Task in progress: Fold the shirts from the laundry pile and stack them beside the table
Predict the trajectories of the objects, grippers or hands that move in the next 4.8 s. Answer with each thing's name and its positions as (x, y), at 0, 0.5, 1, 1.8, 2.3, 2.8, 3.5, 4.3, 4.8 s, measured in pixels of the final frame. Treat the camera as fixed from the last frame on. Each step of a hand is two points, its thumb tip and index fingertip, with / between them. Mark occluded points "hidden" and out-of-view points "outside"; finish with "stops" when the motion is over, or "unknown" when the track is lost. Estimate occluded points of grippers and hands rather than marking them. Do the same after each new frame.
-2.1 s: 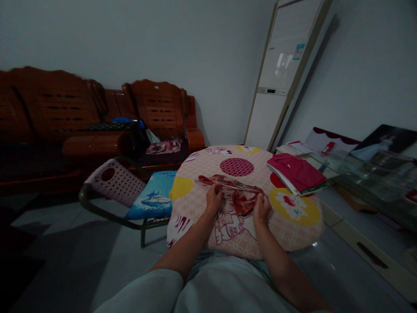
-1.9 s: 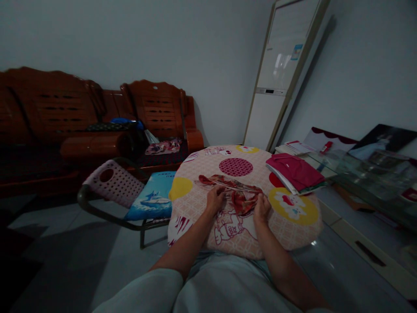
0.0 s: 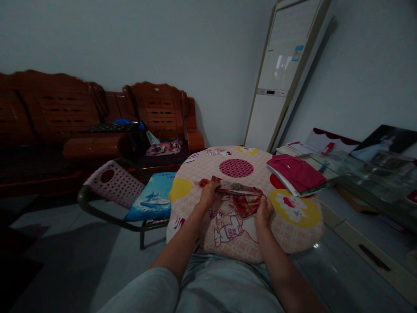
pink and red floral shirt: (236, 192) (237, 195) (231, 193) (241, 173) (236, 193) (229, 194) (239, 175) (239, 163) (240, 184)
left hand: (216, 192)/(222, 187) (225, 193)/(228, 187) (210, 183)/(216, 180) (210, 156)/(216, 150) (209, 187)/(210, 182) (200, 191)/(205, 184) (214, 152)/(219, 152) (209, 140)/(212, 136) (208, 168)/(213, 171)
right hand: (264, 197)/(259, 197) (262, 195)/(256, 198) (252, 198)/(252, 197) (272, 164)/(268, 161) (254, 201)/(255, 197) (249, 213)/(249, 205) (270, 167)/(265, 165) (274, 158)/(268, 150) unknown

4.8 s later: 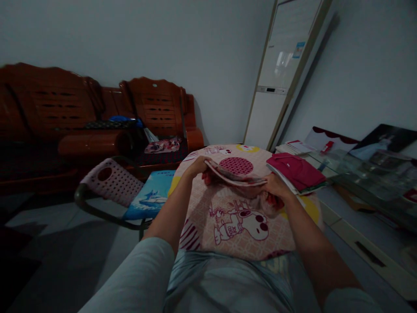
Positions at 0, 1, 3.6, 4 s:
pink and red floral shirt: (240, 183) (235, 193) (238, 180) (234, 182)
left hand: (207, 167)/(213, 169) (209, 199)/(210, 202) (213, 196)/(209, 203) (194, 187)/(192, 188)

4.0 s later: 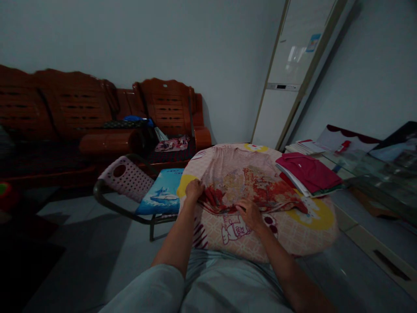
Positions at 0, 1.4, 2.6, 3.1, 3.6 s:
pink and red floral shirt: (242, 181) (243, 185) (253, 188) (256, 185) (254, 190)
left hand: (202, 185)/(200, 185) (193, 191)/(193, 189) (228, 159)/(228, 159) unknown
right hand: (238, 206)/(234, 206) (221, 221)/(222, 223) (238, 197)/(235, 192) (238, 200)/(234, 193) (241, 198)/(237, 193)

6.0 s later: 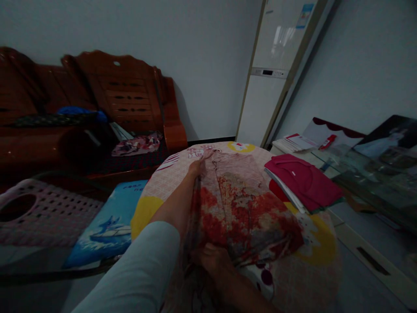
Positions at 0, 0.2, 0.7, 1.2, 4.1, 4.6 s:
pink and red floral shirt: (241, 207) (231, 209) (228, 210) (227, 207) (228, 211) (228, 211)

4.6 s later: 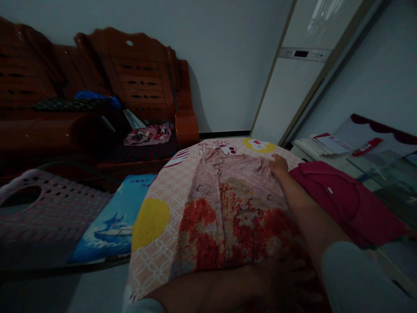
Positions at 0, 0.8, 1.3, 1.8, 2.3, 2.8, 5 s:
pink and red floral shirt: (241, 223) (241, 230) (245, 236) (243, 237) (247, 230) (245, 226) (229, 226)

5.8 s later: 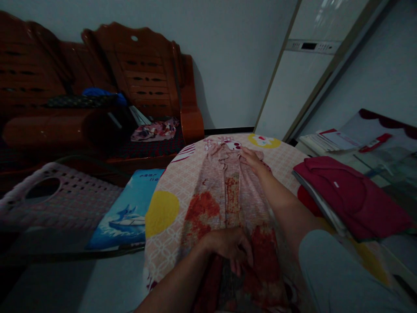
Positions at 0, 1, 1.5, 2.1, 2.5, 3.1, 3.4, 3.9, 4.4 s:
left hand: (246, 266)/(256, 275) (258, 298)/(255, 290) (244, 303)/(242, 298) (234, 217)/(236, 212) (235, 205)/(236, 197) (218, 291)/(216, 266) (198, 312)/(224, 277) (199, 305)/(214, 292) unknown
right hand: (240, 152)/(238, 150) (278, 280)/(271, 274) (269, 280)/(262, 278) (249, 278)/(242, 252) (249, 287)/(239, 263) (262, 312)/(239, 291) (266, 305)/(245, 289) (275, 304)/(255, 290) (278, 271)/(262, 262)

